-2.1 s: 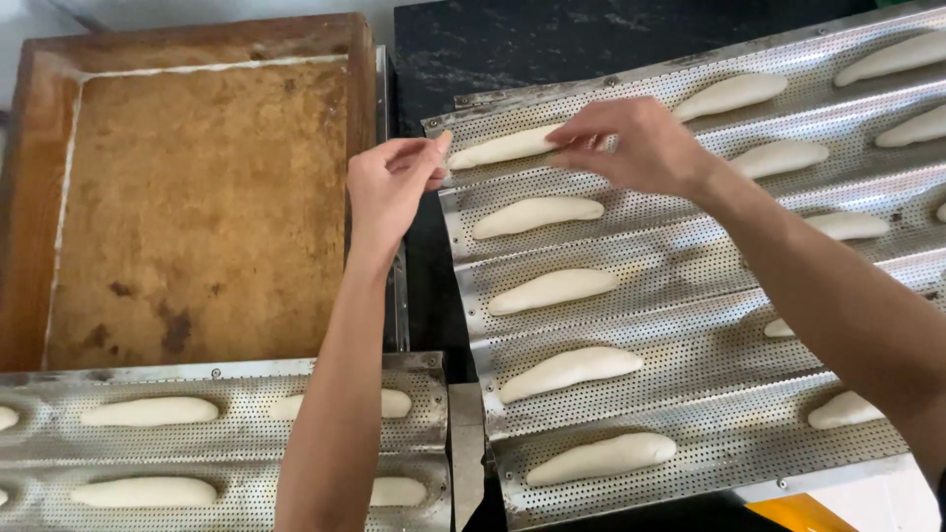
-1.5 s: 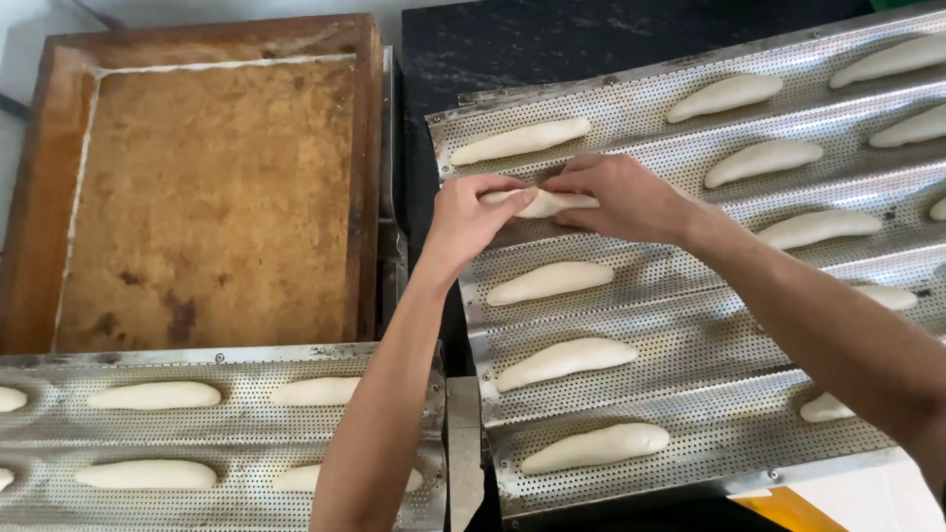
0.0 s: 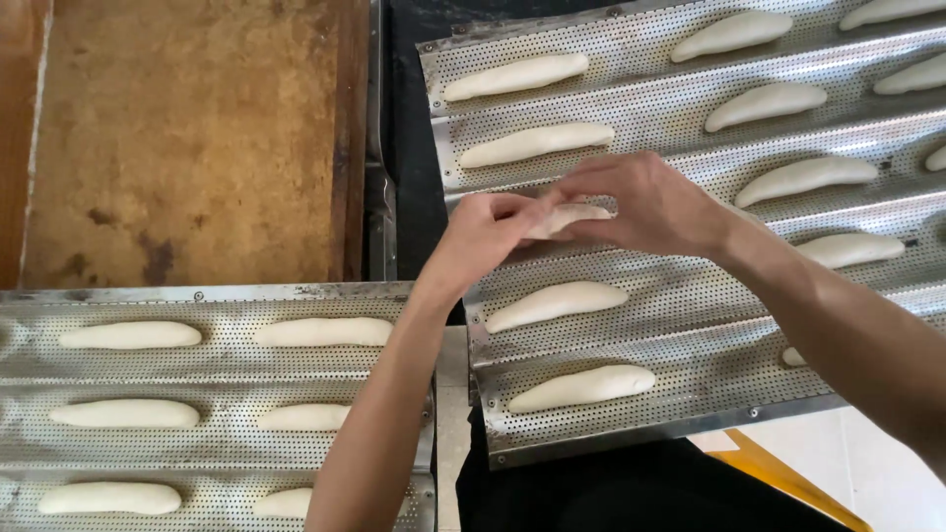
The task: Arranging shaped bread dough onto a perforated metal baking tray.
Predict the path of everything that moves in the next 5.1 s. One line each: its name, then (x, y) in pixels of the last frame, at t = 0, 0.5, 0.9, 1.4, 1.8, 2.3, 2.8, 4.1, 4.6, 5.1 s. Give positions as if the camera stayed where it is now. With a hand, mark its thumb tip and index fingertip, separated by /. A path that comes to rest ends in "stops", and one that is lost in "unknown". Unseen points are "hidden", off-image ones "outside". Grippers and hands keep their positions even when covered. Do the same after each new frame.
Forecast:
shaped dough roll: (559, 219) (557, 208) (561, 213) (426, 240) stops
shaped dough roll: (556, 303) (556, 303) (556, 303) (566, 283) (564, 265) (571, 272) (478, 325) stops
shaped dough roll: (581, 387) (581, 387) (581, 387) (581, 387) (581, 387) (581, 387) (578, 335) (614, 317) (449, 423) (449, 423)
shaped dough roll: (732, 34) (732, 34) (732, 34) (732, 34) (732, 34) (732, 34) (732, 34) (732, 34) (732, 34) (586, 24)
left hand: (554, 207)/(546, 207) (523, 211)/(514, 192) (499, 226)/(469, 216) (545, 244)/(555, 264) (574, 264)/(564, 245) (534, 274)/(513, 268) (542, 308)/(540, 293) (548, 343)/(521, 324) (498, 279)/(457, 210) outside/(551, 23)
right hand: (566, 231)/(551, 204) (597, 205)/(585, 178) (625, 203)/(620, 182) (559, 293)/(542, 275) (600, 281)/(585, 247) (637, 264)/(633, 240) (583, 349)/(558, 319) (694, 310)/(686, 286) (661, 129)/(652, 111) (565, 44)/(548, 24)

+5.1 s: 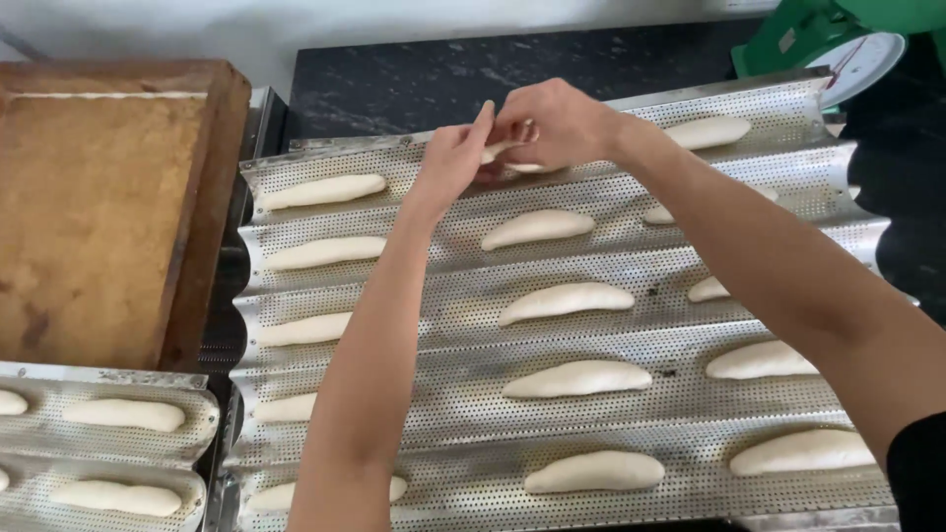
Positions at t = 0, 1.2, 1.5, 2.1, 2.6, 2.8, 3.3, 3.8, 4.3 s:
shaped dough roll: (510, 154) (529, 162) (521, 168) stops
shaped dough roll: (568, 300) (568, 300) (568, 300) (568, 300) (568, 300) (568, 300) (540, 296) (566, 289) (559, 281)
left hand: (488, 112)/(505, 141) (475, 171)/(456, 164) (486, 192)/(481, 185) (545, 226)/(536, 205) (489, 227)/(484, 213) (480, 240)/(470, 225) (500, 257)/(499, 248) (560, 285)/(558, 274) (507, 282)/(505, 275)
right hand: (510, 160)/(498, 145) (592, 157)/(589, 141) (532, 231)/(521, 206) (568, 240)/(558, 212) (584, 225)/(578, 203) (591, 227)/(589, 208) (541, 305)/(529, 290) (590, 300)/(582, 275) (602, 286)/(594, 263)

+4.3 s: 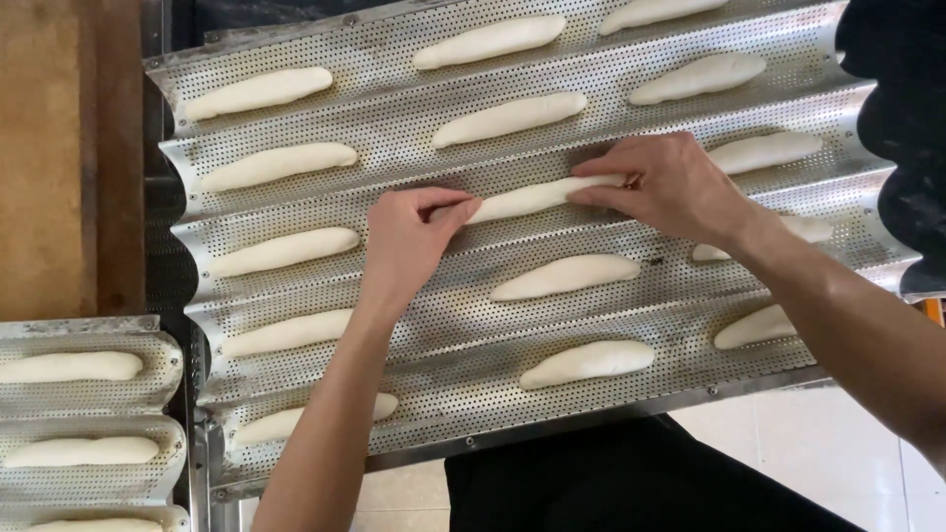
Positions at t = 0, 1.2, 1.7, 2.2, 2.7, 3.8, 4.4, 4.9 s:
shaped dough roll: (540, 197) (472, 129) stops
shaped dough roll: (566, 275) (544, 250) (530, 262) (551, 221) stops
shaped dough roll: (587, 362) (587, 362) (587, 362) (558, 332) (610, 310) (587, 290) (535, 316) (535, 316)
shaped dough roll: (658, 10) hidden hidden hidden hidden hidden outside outside
left hand: (476, 205)/(472, 198) (555, 251)/(549, 221) (505, 273)/(489, 257) (528, 302)/(523, 304) (621, 324)/(610, 296) (513, 318)/(487, 322) outside outside
right hand: (583, 199)/(572, 173) (605, 263)/(582, 225) (598, 260)/(594, 231) (573, 350)/(546, 316) (649, 328)/(627, 288) (663, 288)/(651, 268) outside outside

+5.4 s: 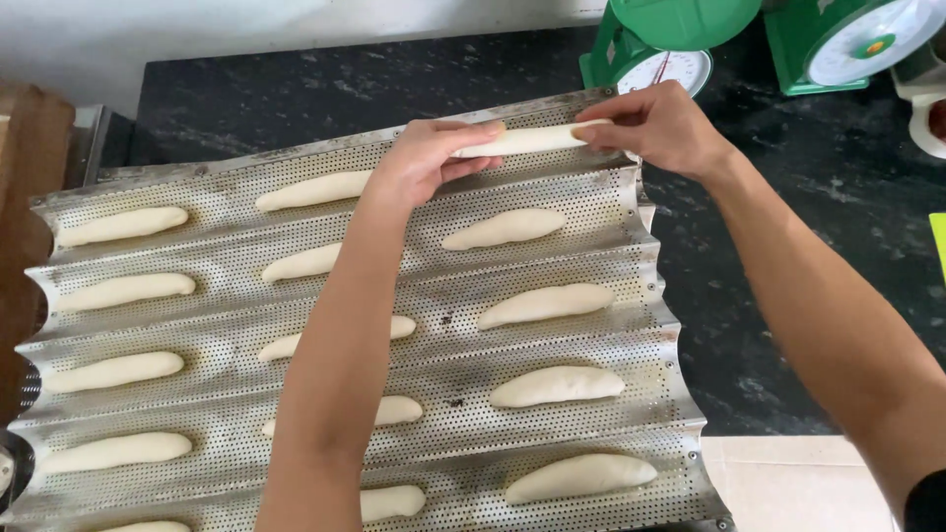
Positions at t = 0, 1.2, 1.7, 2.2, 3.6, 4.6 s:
shaped dough roll: (504, 228) (533, 225) (547, 200) (556, 201) (545, 197) (545, 197)
shaped dough roll: (545, 304) (545, 304) (545, 304) (545, 304) (557, 266) (556, 267)
shaped dough roll: (557, 386) (557, 386) (557, 386) (557, 386) (557, 386) (588, 338)
left hand: (495, 125)/(498, 136) (523, 180)/(529, 214) (539, 193)/(527, 180) (498, 213)/(487, 199) (524, 266)/(525, 251) (572, 334)/(567, 325)
right hand: (583, 136)/(577, 121) (535, 236)/(522, 210) (584, 204)/(569, 175) (619, 195)/(615, 174) (627, 262)/(609, 231) (601, 355)/(578, 318)

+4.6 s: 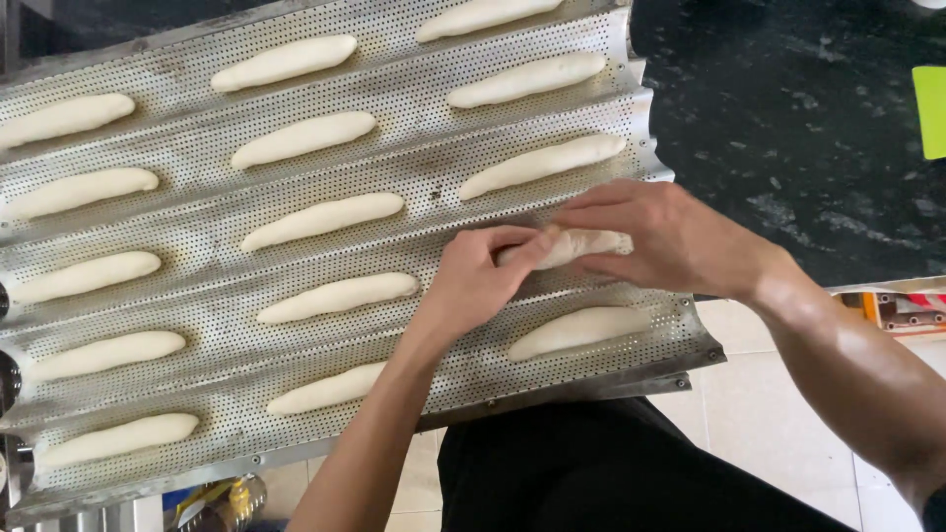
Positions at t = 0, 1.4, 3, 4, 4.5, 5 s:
perforated metal baking tray: (328, 229) (328, 229) (328, 229) (324, 320) (147, 416) outside
shaped dough roll: (569, 247) (533, 233) stops
shaped dough roll: (579, 330) (579, 330) (553, 291) (580, 392) stops
left hand: (548, 249)/(543, 240) (478, 277)/(468, 268) (491, 311)/(471, 299) (204, 476)/(223, 477) outside outside
right hand: (579, 270)/(555, 231) (596, 280)/(579, 247) (620, 285)/(613, 248) unknown

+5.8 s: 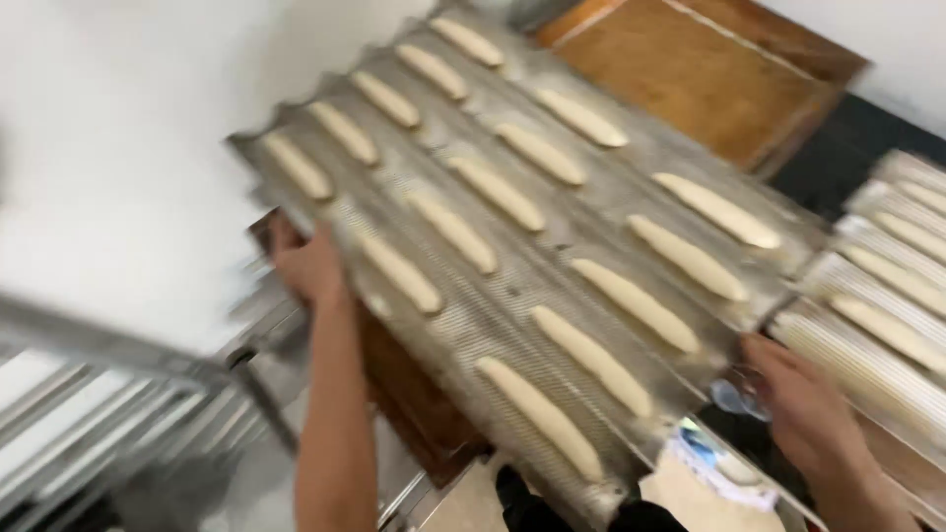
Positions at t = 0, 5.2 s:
perforated metal baking tray: (510, 214) (402, 147)
left hand: (313, 225)/(281, 217) (363, 23)/outside
right hand: (755, 345)/(734, 343) (820, 234)/(813, 222)

